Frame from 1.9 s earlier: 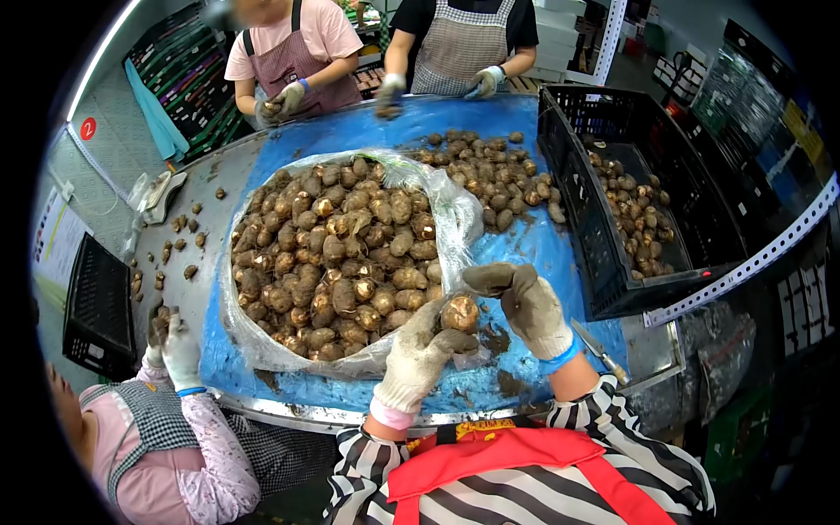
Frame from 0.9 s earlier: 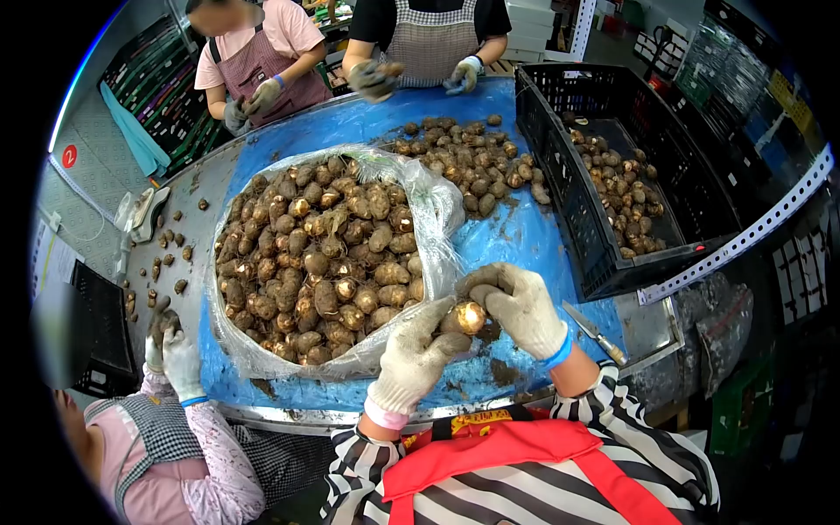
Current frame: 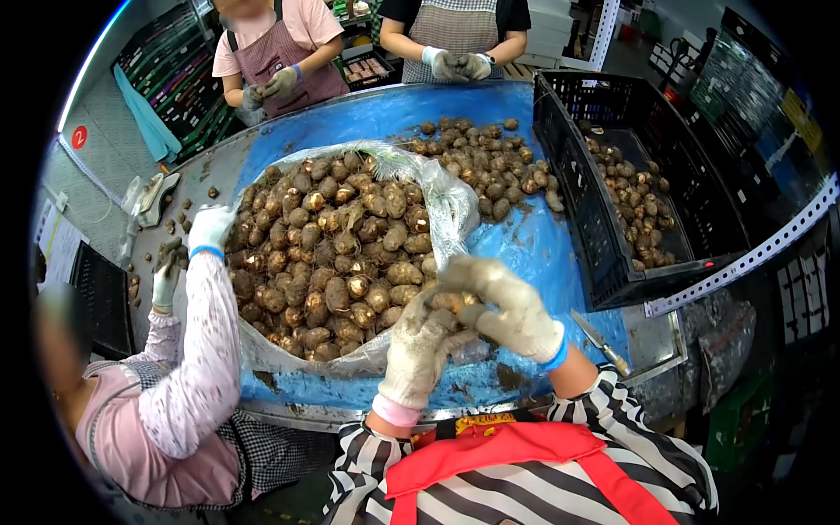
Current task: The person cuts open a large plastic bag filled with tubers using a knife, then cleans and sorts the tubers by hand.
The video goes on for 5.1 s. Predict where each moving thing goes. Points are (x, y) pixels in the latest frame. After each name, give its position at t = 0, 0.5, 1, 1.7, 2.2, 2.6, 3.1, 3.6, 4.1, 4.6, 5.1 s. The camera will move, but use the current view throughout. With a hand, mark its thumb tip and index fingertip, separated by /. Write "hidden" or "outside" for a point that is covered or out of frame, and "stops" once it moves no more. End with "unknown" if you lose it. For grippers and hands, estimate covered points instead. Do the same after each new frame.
brown taro tuber: (449, 304) (307, 268) hidden hidden hidden hidden hidden hidden hidden hidden hidden
brown taro tuber: hidden hidden hidden hidden (430, 262) (408, 292) (394, 275) (440, 291) (449, 300) (474, 319) (459, 292)
left hand: (445, 314)/(445, 283) (287, 274)/(308, 253) (339, 294)/(330, 268) (446, 368)/(431, 335) (413, 319)/(376, 283) (414, 312)/(389, 275) (385, 284)/(388, 259) (428, 298)/(425, 262) (453, 324)/(439, 282) (468, 333)/(471, 291) (460, 308)/(447, 274)
right hand: (467, 295)/(453, 277) (439, 294)/(430, 285) (457, 305)/(440, 286) (427, 270)/(440, 249) (450, 237)/(421, 234) (421, 297)/(409, 256) (433, 299)/(418, 271) (452, 294)/(439, 264) (474, 284)/(465, 284) (504, 330)/(488, 307) (481, 324)/(478, 316)

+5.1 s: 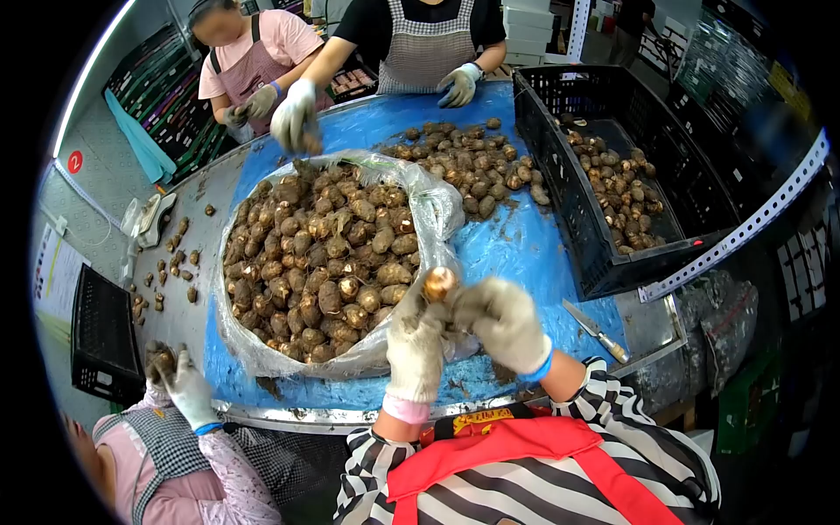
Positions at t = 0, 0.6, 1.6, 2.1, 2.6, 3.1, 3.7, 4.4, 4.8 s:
brown taro tuber: (440, 285) (453, 299) (465, 294) (469, 310) (488, 324) (471, 309) (471, 313) (456, 322) (458, 341)
left hand: (441, 301)/(429, 270) (461, 319)/(443, 285) (459, 318)/(443, 277) (473, 326)/(471, 288) (495, 340)/(493, 307) (474, 319)/(465, 286) (483, 329)/(466, 292) (435, 321)/(462, 294) (454, 342)/(461, 308)
right hand: (463, 314)/(458, 307) (479, 292)/(468, 275) (475, 300)/(468, 281) (503, 289)/(491, 265) (499, 289)/(487, 289) (480, 338)/(485, 334) (489, 318)/(478, 311) (490, 319)/(475, 312) (476, 335)/(475, 333)

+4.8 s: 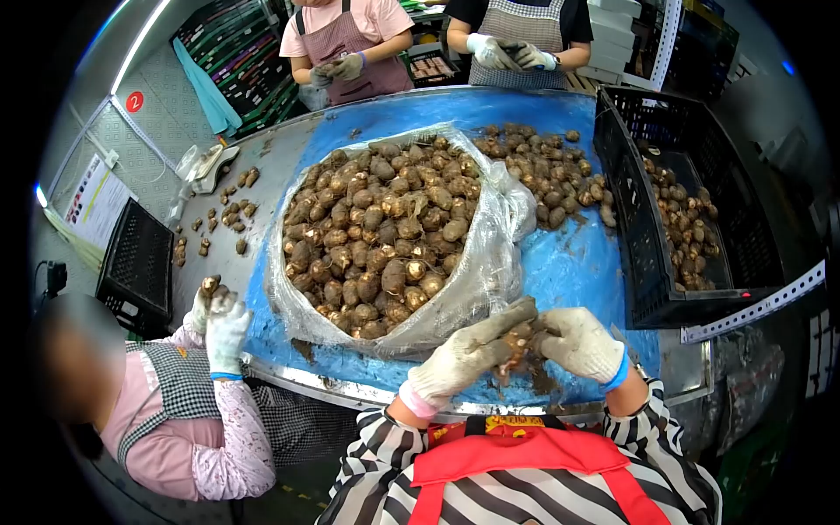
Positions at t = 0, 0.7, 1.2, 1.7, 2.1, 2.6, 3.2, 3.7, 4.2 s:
brown taro tuber: hidden hidden hidden hidden (429, 260) (463, 284) (486, 272) (506, 262) (521, 285)
left hand: (516, 344)/(525, 312) (238, 205)/(236, 190) (427, 301)/(417, 269) (387, 307)/(378, 285) (377, 306)/(358, 278) (465, 303)/(461, 271) (521, 315)/(510, 278) (470, 281)/(496, 264) (525, 305)/(518, 261)
right hand: (534, 341)/(532, 339) (453, 287)/(443, 267) (482, 332)/(480, 318) (413, 281)/(404, 252) (442, 265)/(433, 241) (476, 267)/(468, 257) (505, 287)/(484, 251) (514, 338)/(490, 299) (545, 291)/(538, 274)

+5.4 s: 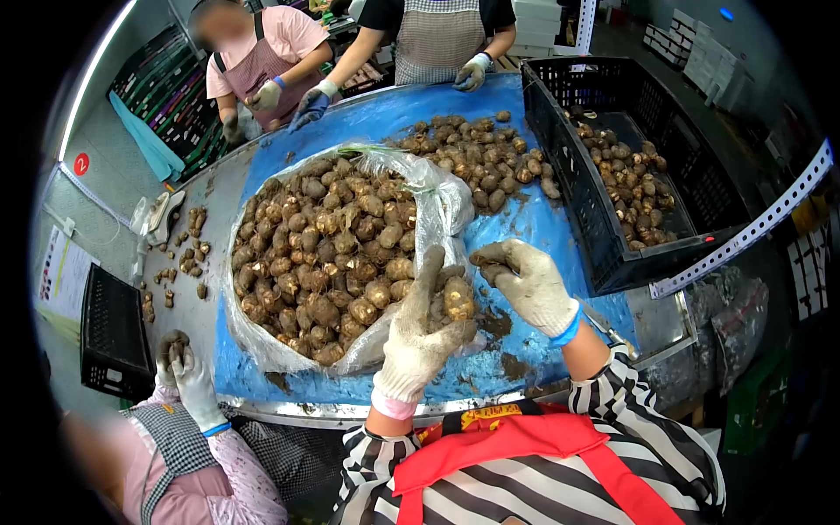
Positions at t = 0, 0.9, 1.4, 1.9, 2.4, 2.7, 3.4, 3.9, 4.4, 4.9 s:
brown taro tuber: (458, 298) (455, 313) (461, 298) (451, 296) (453, 298) (461, 318) hidden hidden hidden hidden
left hand: (470, 324)/(435, 255) (468, 330)/(429, 251) (462, 320)/(437, 251) (443, 302)/(437, 261) (423, 289)/(452, 273) (467, 321)/(473, 318) (154, 225)/(159, 227) (427, 337)/(412, 307) (429, 352)/(413, 316) (403, 296)/(380, 250)
right hand: (489, 274)/(478, 255) (463, 308)/(452, 283) (469, 296)/(461, 275) (481, 270)/(469, 262) (468, 296)/(450, 246) (461, 282)/(456, 277) (441, 291)/(437, 278) (434, 281)/(436, 264) (433, 291)/(424, 270) (433, 261)/(413, 245)

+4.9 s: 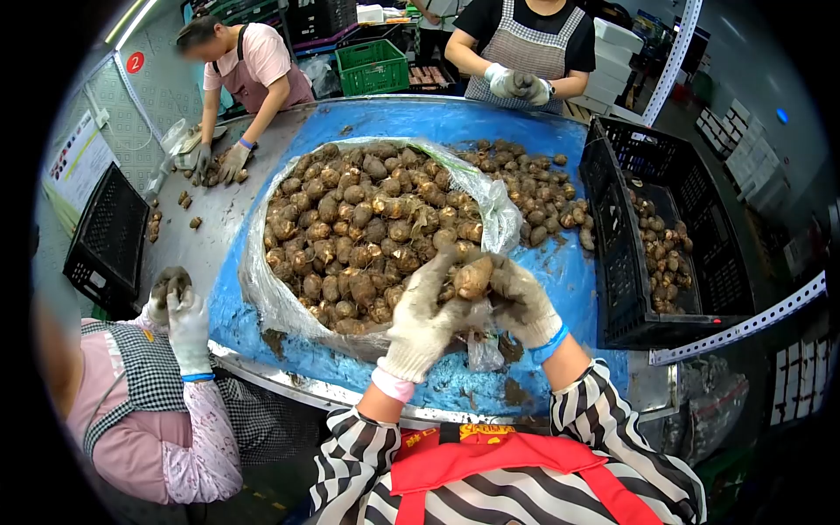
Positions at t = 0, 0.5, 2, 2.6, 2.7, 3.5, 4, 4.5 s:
brown taro tuber: (474, 277) (475, 287) (537, 354) (517, 322) (508, 307) (523, 326) (515, 311) (509, 325)
left hand: (455, 297)/(449, 247) (477, 310)/(471, 259) (538, 383)/(539, 336) (514, 334)/(516, 296) (517, 326)/(508, 283) (519, 347)/(526, 301) (519, 335)/(510, 286) (514, 343)/(510, 280)
right hand: (495, 273)/(474, 253) (496, 289)/(487, 265) (531, 292)/(513, 271) (528, 331)/(530, 314) (542, 343)/(541, 331) (571, 293)/(562, 281) (539, 313)/(535, 305) (520, 330)/(516, 308)

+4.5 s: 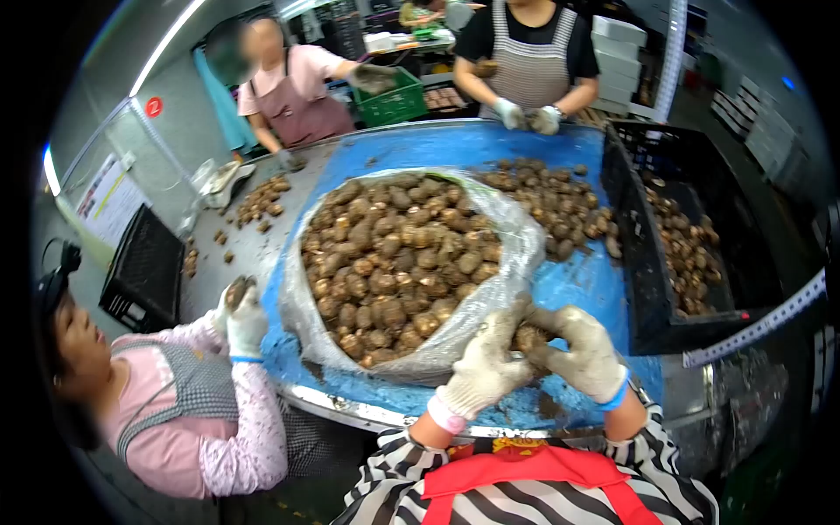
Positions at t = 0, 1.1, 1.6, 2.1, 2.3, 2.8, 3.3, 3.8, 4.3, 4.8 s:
brown taro tuber: (530, 341) (526, 339) (532, 349) (527, 340) (523, 342) (315, 271) hidden hidden hidden hidden
brown taro tuber: hidden hidden hidden hidden hidden hidden hidden (459, 338) (454, 339) (466, 316)
left hand: (536, 358)/(529, 299) (533, 366)/(523, 307) (530, 353)/(534, 324) (529, 352)/(537, 315) (528, 365)/(528, 318) (299, 267)/(316, 253) (414, 290)/(411, 271) (461, 379)/(456, 363) (456, 392)/(456, 373) (444, 354)/(428, 316)
right hand: (540, 345)/(534, 325) (570, 305)/(565, 298) (538, 344)/(529, 327) (539, 345)/(546, 344) (540, 351)/(542, 350) (504, 347)/(495, 311) (479, 331)/(457, 291) (498, 352)/(499, 342) (466, 346)/(475, 327) (482, 326)/(469, 298)

